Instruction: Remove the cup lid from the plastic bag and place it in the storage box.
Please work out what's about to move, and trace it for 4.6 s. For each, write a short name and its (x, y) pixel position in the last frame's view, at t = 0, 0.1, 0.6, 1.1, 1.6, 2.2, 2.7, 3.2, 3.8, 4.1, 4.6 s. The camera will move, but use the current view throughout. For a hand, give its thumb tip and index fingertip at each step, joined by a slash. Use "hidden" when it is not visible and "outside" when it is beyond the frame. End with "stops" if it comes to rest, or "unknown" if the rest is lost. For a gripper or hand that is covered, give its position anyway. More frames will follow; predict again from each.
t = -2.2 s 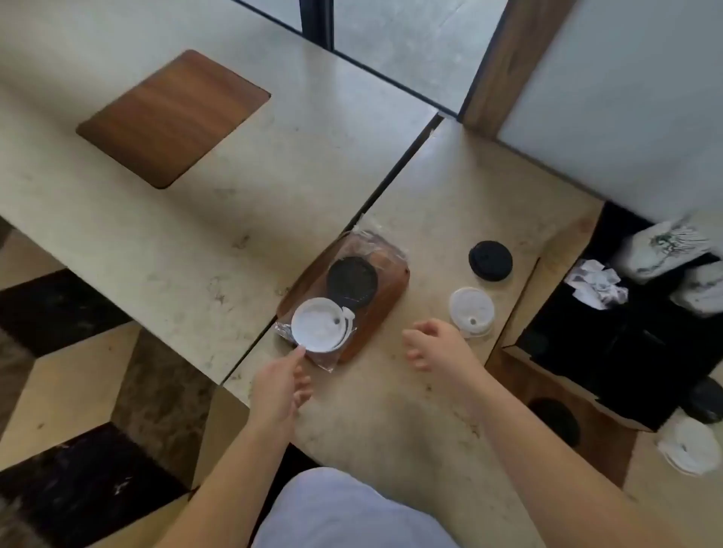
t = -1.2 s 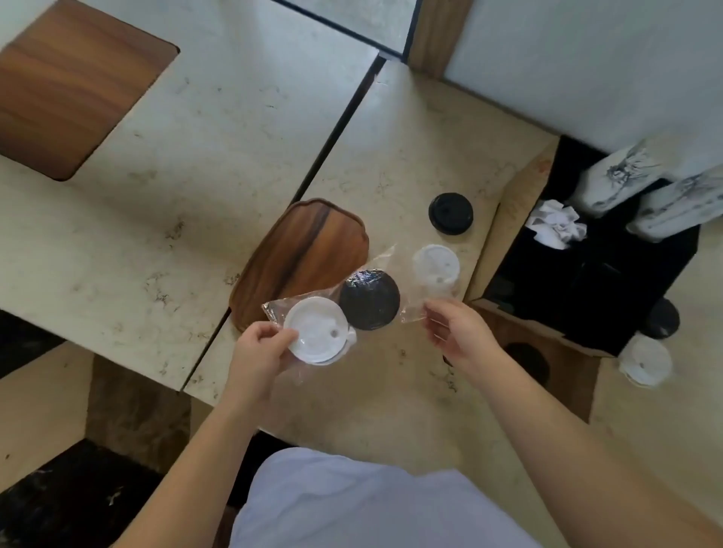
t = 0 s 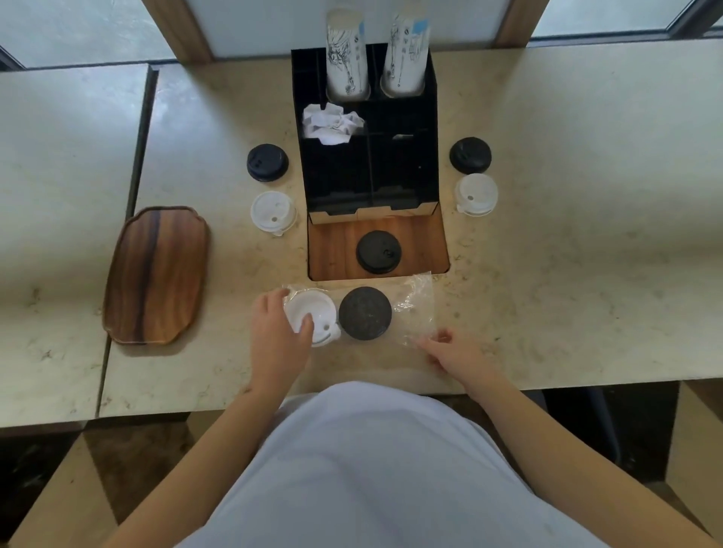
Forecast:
clear plastic bag: (359, 313) (366, 313) (376, 310) (374, 309) (392, 311) (395, 313) (394, 315) (374, 310) (370, 318) (370, 317) (364, 320)
black cup lid stack: (365, 313) (365, 314) (375, 312) (374, 313) (374, 315) (374, 315) (375, 316) (363, 311) (363, 318) (363, 316) (379, 318)
white cup lid stack: (313, 316) (328, 317) (308, 316) (308, 316) (308, 316) (308, 316) (308, 316) (327, 320) stops
left hand: (310, 317)/(288, 292) (339, 325)/(331, 292) (366, 329)/(383, 287) (366, 334)/(382, 296) (365, 337)/(378, 292) (366, 340)/(379, 293) (366, 339)/(380, 293) (326, 347)/(320, 282) (326, 353)/(319, 289) stops
right hand: (412, 341)/(425, 342) (416, 341)/(436, 334) (413, 317)/(430, 324) (414, 316)/(424, 323) (456, 311)/(458, 319) (450, 289)/(447, 291) (453, 300)/(447, 294) (420, 311)/(412, 307) (390, 322)/(388, 317) (382, 316)/(387, 313) (394, 319)/(398, 318)

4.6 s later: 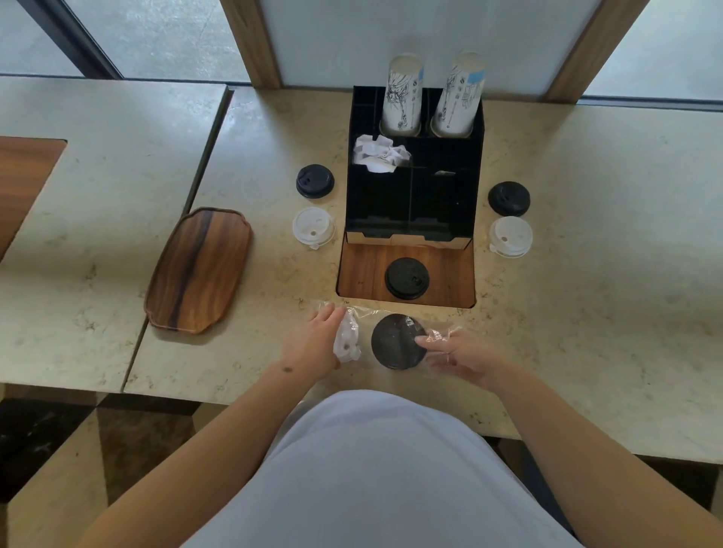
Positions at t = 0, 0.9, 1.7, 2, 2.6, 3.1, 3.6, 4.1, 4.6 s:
clear plastic bag: (384, 341) (406, 319) (412, 321) (417, 318) (423, 320) (420, 320) (406, 327) (411, 330) (415, 327)
black cup lid stack: (399, 341) (470, 275) (445, 202) (431, 211) (427, 216) (434, 215) stops
white cup lid stack: (346, 337) (355, 329) (359, 318) (363, 314) (367, 312) (367, 314) (355, 322) (381, 321) (383, 320)
left hand: (341, 364)/(342, 303) (352, 359)/(346, 294) (356, 343)/(353, 285) (361, 344)/(356, 287) (363, 342)/(360, 289) (364, 343)/(363, 289) (340, 323)/(325, 314) (361, 336)/(352, 321) (359, 336)/(359, 321)
right hand: (414, 344)/(418, 345) (477, 259)/(483, 260) (445, 218)/(457, 196) (453, 229)/(438, 197) (455, 228)/(431, 204) (491, 308)/(487, 304) (443, 333)/(429, 329) (411, 334)/(403, 322) (425, 324)/(414, 322)

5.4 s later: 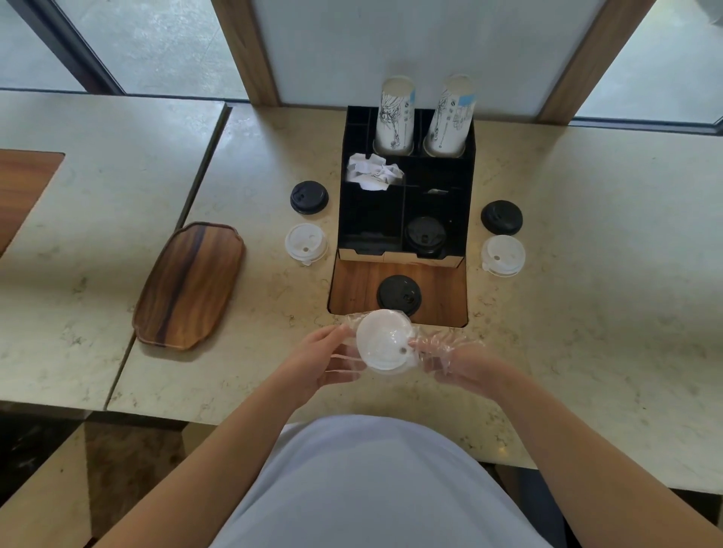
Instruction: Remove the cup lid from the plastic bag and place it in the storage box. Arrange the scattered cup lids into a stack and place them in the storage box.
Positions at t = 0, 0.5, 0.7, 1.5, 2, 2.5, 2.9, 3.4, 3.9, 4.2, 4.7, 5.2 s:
clear plastic bag: (409, 348) (402, 358) (395, 362) (391, 350) (372, 338) (396, 354) (393, 325) (389, 327) (385, 319) (388, 322) (349, 330) (263, 344)
white cup lid stack: (385, 340) (383, 355) (396, 360) (413, 354) (461, 323) (404, 237) (366, 217) (366, 226) (377, 231) stops
left hand: (351, 327)/(360, 337) (352, 339)/(349, 340) (334, 344)/(333, 344) (340, 345)/(336, 350) (315, 349)/(308, 348) (337, 350)/(332, 351) (336, 326)/(335, 329) (330, 332)/(325, 333) (326, 336)/(317, 333) (333, 351)/(322, 344) (292, 369)/(287, 364) (225, 408)/(222, 411)
right hand: (408, 345)/(405, 357) (408, 378)/(398, 374) (420, 372)/(411, 370) (439, 368)/(427, 361) (479, 313)/(472, 322) (406, 233)/(420, 234) (363, 233)/(378, 216) (374, 242)/(376, 212) (397, 241)/(400, 231) (453, 318)/(467, 316) (410, 317)/(411, 317) (304, 284)/(307, 281)

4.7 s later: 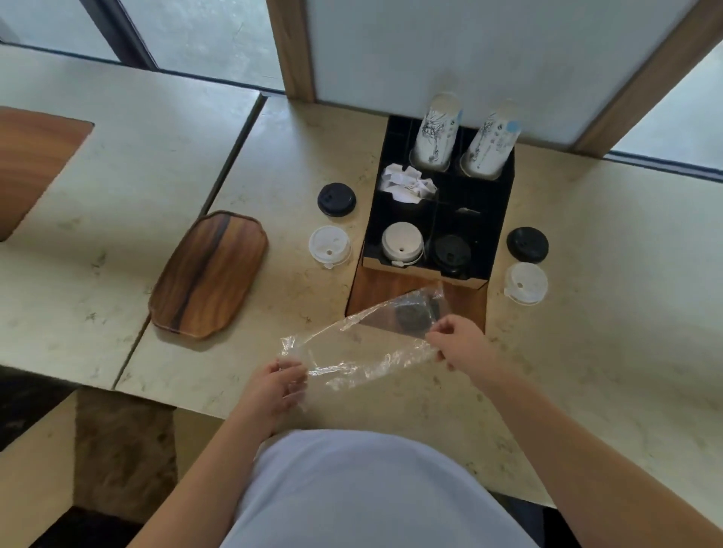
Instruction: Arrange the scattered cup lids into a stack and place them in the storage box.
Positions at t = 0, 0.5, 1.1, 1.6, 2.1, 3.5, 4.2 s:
clear plastic bag: (367, 341) (280, 344) (259, 334) (275, 295) (269, 327) (263, 324) (263, 324)
left hand: (306, 374)/(302, 368) (235, 404)/(232, 408) (221, 384)/(212, 403) (238, 338)/(235, 347) (245, 389)/(239, 391) (390, 318)/(388, 314) (400, 268)/(413, 280)
right hand: (430, 336)/(431, 336) (327, 289)/(330, 286) (303, 271)/(313, 254) (411, 332)/(412, 328) (324, 320)/(323, 314) (406, 327)/(431, 288) (397, 312)/(422, 288)

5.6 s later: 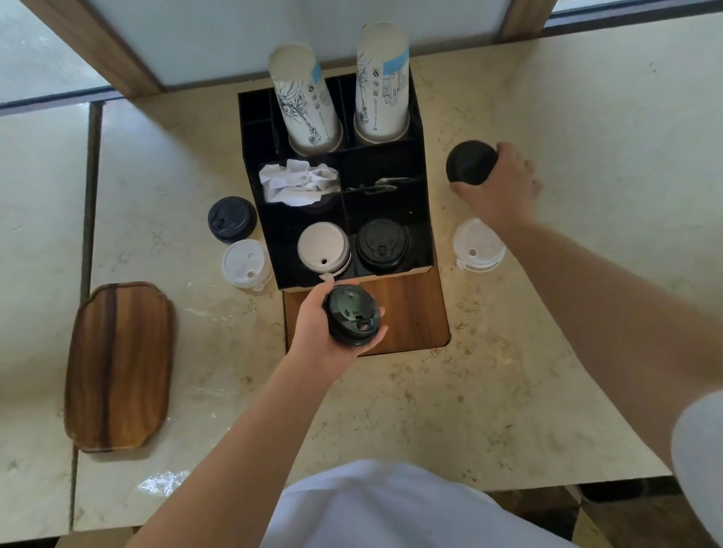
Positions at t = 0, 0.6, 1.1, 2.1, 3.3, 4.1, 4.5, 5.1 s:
black cup lid: (351, 313) (352, 343) (350, 359) (198, 333) (219, 387) (278, 449) (326, 402) (379, 272)
black cup lid: (471, 163) (361, 323) (356, 345) (192, 321) (216, 365) (279, 438) (328, 390) (380, 266)
black cup lid: (232, 219) (232, 219) (232, 219) (224, 220) (215, 332) (290, 409) (336, 367) (385, 259)
left hand: (338, 284)/(362, 283) (357, 300)/(384, 310) (353, 301)/(386, 328) (164, 305)/(190, 288) (196, 339)/(244, 326) (252, 384)/(309, 379) (317, 330)/(364, 341) (372, 246)/(385, 255)
right hand: (455, 186)/(495, 152) (362, 361)/(365, 273) (357, 387)/(348, 309) (213, 238)/(223, 202) (231, 380)/(149, 300) (307, 449)/(235, 403) (328, 436)/(292, 356) (372, 299)/(378, 232)

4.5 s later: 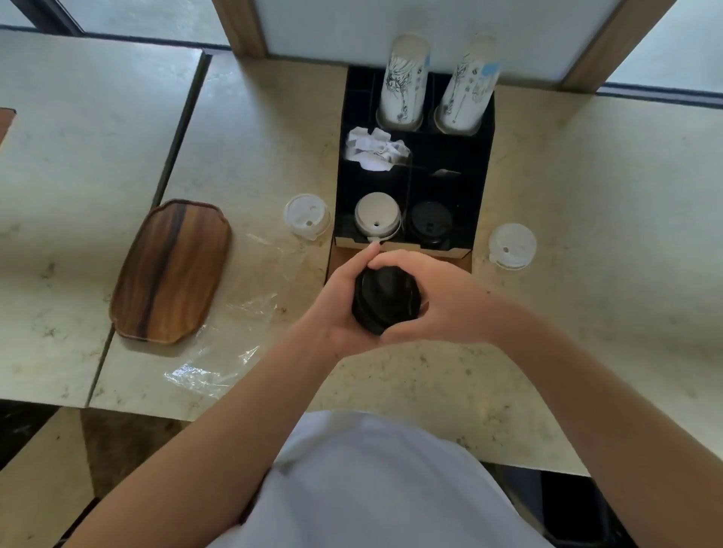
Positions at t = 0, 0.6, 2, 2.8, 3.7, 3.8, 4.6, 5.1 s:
black cup lid: (382, 310) (431, 236) (425, 225) hidden hidden hidden hidden hidden
black cup lid: (385, 301) (433, 231) (426, 223) hidden hidden hidden hidden hidden
black cup lid: (389, 292) (436, 224) (427, 219) (430, 220) (430, 220) (430, 220) (430, 220) hidden
white cup lid: (512, 245) (512, 245) (512, 245) (512, 244) (484, 244) (489, 250) (342, 289) (265, 275)
left hand: (388, 249)/(419, 274) (432, 211)/(437, 226) (415, 215)/(407, 226) (400, 317)/(404, 325) (383, 298)/(373, 319) (385, 304)/(383, 323) (335, 252)/(372, 262) (245, 248)/(275, 243)
right hand: (381, 332)/(365, 263) (421, 255)/(437, 204) (421, 245)/(442, 202) (498, 258)/(532, 237) (469, 255)/(498, 225) (475, 256)/(507, 231) (329, 304)/(334, 246) (313, 232)/(283, 200)

